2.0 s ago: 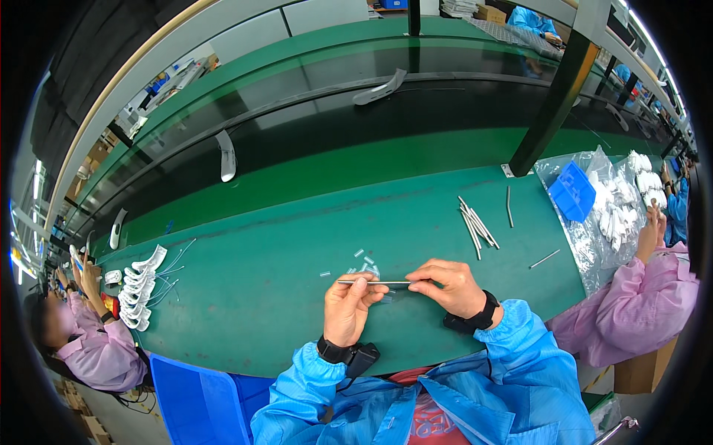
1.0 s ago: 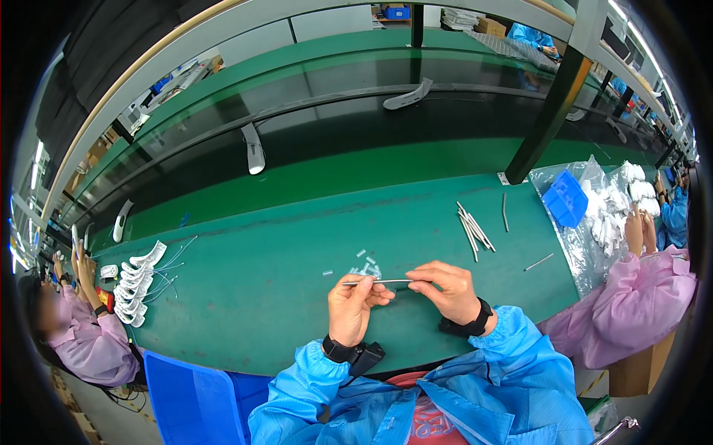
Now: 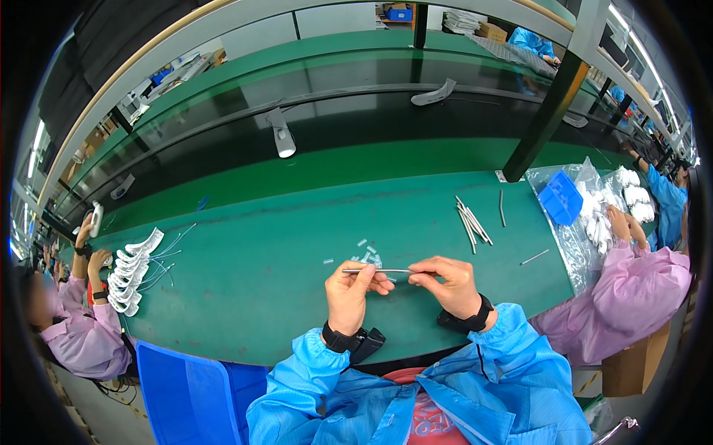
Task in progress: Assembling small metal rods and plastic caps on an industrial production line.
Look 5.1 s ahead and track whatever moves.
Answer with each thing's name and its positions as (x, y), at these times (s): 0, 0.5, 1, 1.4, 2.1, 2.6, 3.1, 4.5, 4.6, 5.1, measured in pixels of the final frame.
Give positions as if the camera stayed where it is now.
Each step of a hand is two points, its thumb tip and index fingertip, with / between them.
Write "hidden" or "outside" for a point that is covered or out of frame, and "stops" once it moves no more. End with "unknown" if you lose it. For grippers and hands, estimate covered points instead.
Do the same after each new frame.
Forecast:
thin metal rod: (381, 270) (381, 269) (381, 269) (379, 270) (366, 269) (385, 269) (398, 285) (399, 296) (401, 294) (406, 300)
small translucent plastic cap: hidden hidden hidden hidden hidden (409, 268) (411, 276) (407, 292) (411, 289) (411, 298)
left hand: (370, 266)/(374, 268) (369, 265)/(373, 265) (372, 266)/(379, 265) (370, 266)/(376, 265) (358, 258)/(367, 260) (386, 271)/(398, 270) (401, 285)/(407, 284) (405, 295)/(406, 297) stops
right hand: (415, 277)/(414, 268) (417, 273)/(416, 268) (416, 271)/(409, 267) (414, 271)/(409, 266) (396, 282)/(398, 276) (411, 272)/(412, 263) (419, 277)/(417, 270) (415, 297)/(410, 288) (419, 292)/(415, 285) (421, 298)/(418, 292)

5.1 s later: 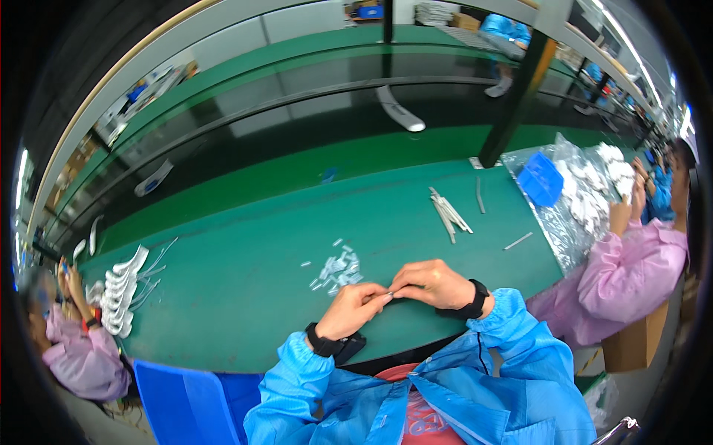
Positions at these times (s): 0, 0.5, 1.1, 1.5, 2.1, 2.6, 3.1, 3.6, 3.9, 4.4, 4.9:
thin metal rod: (385, 296) (522, 227) (516, 197) (516, 197) (516, 197) (516, 197) (516, 197) hidden hidden hidden hidden
thin metal rod: (479, 195) (479, 195) (474, 195) (375, 289) (363, 287) (327, 276) (352, 270) (369, 271) (371, 275) (373, 279) (376, 287)
small translucent plastic cap: hidden hidden hidden hidden hidden hidden (371, 282) (382, 265) (388, 265) (385, 271) (389, 282)
left hand: (387, 295)/(389, 294) (380, 289)/(385, 285) (379, 288)/(385, 283) (367, 280)/(377, 275) (361, 278)/(368, 281) (314, 254)/(329, 266) (350, 263)/(360, 264) (369, 276)/(379, 280) (371, 279)/(379, 284) (376, 283)/(386, 288) (380, 288)/(393, 297)
right hand: (402, 292)/(399, 287) (533, 235)/(534, 226) (483, 207)/(484, 198) (400, 304)/(399, 295) (375, 300)/(373, 302) (380, 273)/(381, 268) (377, 289)/(375, 282) (389, 269)/(386, 263) (391, 270)/(387, 263) (393, 273)/(387, 266) (399, 280)/(392, 274)

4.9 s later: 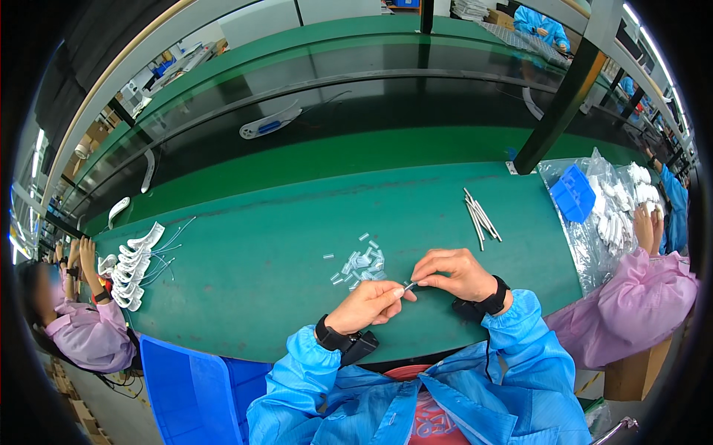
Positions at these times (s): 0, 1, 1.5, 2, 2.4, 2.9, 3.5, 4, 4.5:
thin metal rod: (399, 291) (398, 294) (397, 279) (385, 273) (374, 268) (399, 280) (403, 292) (403, 297) (405, 302)
small translucent plastic cap: (412, 285) (408, 288) (422, 274) hidden hidden hidden hidden hidden hidden
small translucent plastic cap: hidden hidden (408, 287) (408, 287) (407, 281) (425, 270) (418, 282) (417, 286) (418, 294)
left hand: (403, 289)/(413, 300) (405, 293)/(410, 293) (391, 277)/(395, 275) (376, 264)/(380, 265) (360, 253)/(368, 257) (401, 279)/(415, 279) (407, 288)/(416, 295) (409, 293)/(408, 295) (411, 299)/(407, 300)
right hand: (423, 284)/(417, 277) (419, 287)/(416, 281) (427, 278)/(426, 271) (419, 279)/(416, 268) (408, 290)/(415, 282) (430, 270)/(428, 265) (427, 282)/(422, 275) (426, 290)/(419, 282) (428, 298)/(422, 290)

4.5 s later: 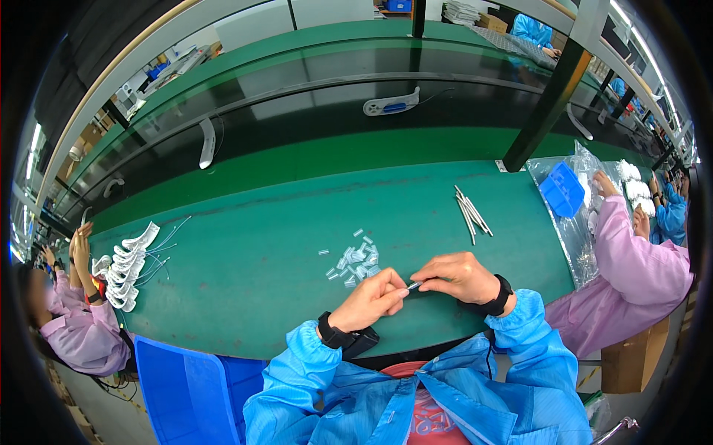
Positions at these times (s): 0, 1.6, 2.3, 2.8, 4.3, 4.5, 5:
thin metal rod: (401, 291) (466, 277) (509, 255) (509, 255) hidden hidden hidden
thin metal rod: hidden hidden (489, 211) (355, 266) (394, 279) (395, 281) (395, 285)
left hand: (407, 291)/(403, 293) (400, 282)/(401, 274) (401, 284)/(405, 281) (338, 244)/(351, 254) (396, 278)/(403, 283) (397, 280)/(405, 288) (400, 284)/(399, 286)
right hand: (423, 290)/(417, 282) (491, 273)/(490, 267) (504, 228)/(503, 221) (402, 276)/(401, 266) (412, 274)/(406, 266) (410, 281)/(403, 272) (411, 283)/(407, 275)

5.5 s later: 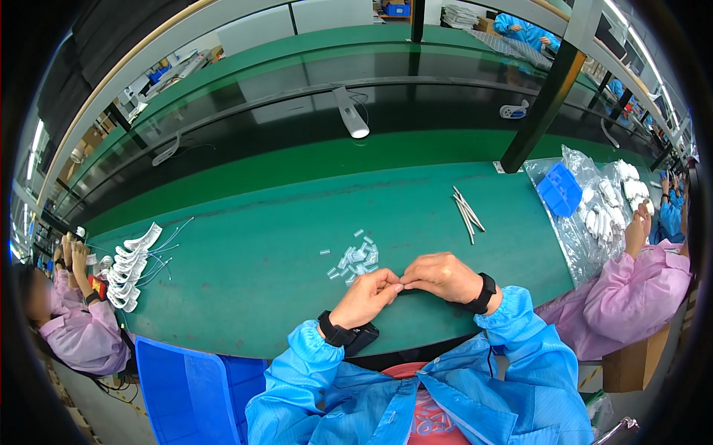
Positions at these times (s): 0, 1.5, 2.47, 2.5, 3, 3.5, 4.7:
thin metal rod: (396, 287) (333, 252) (390, 268) (391, 268) (394, 275) (395, 285) (511, 245)
small translucent plastic cap: hidden (382, 259) (415, 258) (416, 258) (409, 267) (404, 279) hidden
left hand: (400, 287)/(399, 290) (328, 241)/(336, 241) (391, 269)/(401, 270) (393, 271)/(402, 271) (398, 277)/(406, 278) (399, 282)/(407, 284) (395, 275)/(401, 268)
right hand: (410, 288)/(406, 281) (391, 262)/(386, 256) (419, 263)/(415, 257) (420, 263)/(416, 257) (417, 271)/(415, 264) (414, 279)/(410, 274) (531, 244)/(532, 235)

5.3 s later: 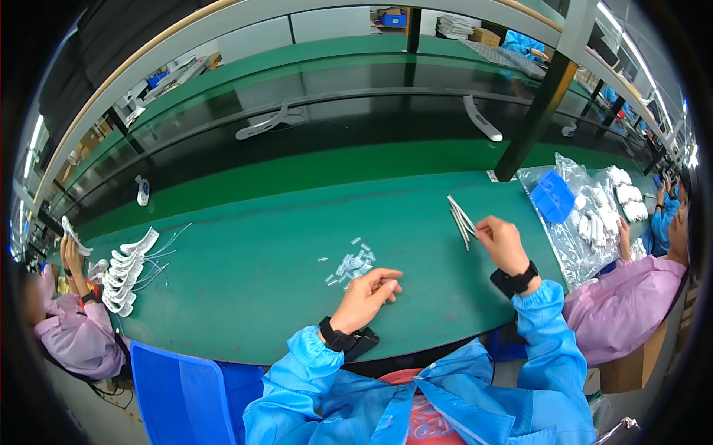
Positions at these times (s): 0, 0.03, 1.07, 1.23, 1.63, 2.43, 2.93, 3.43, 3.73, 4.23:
thin metal rod: (465, 219) (453, 218) (353, 256) (357, 252) (378, 266) (390, 285) (389, 286) (389, 288) (391, 291) (360, 260)
small translucent plastic cap: hidden hidden hidden (372, 253) (395, 261) (400, 278) (396, 282) (396, 286) (399, 287) (391, 271)
left hand: (393, 283)/(399, 275) (391, 281)/(398, 271) (352, 253)/(365, 254) (356, 255)/(368, 255) (378, 267)/(388, 269) (392, 283)/(401, 293) (394, 287)/(396, 289) (396, 291)/(394, 292) (398, 293)/(395, 295) (347, 258)/(354, 252)
right hand: (479, 233)/(479, 229) (470, 242)/(469, 237) (372, 259)/(372, 254) (375, 262)/(377, 255) (399, 262)/(397, 256) (408, 278)/(404, 273) (405, 284)/(401, 278) (405, 287)/(400, 281) (407, 288)/(403, 282) (398, 265)/(392, 259)

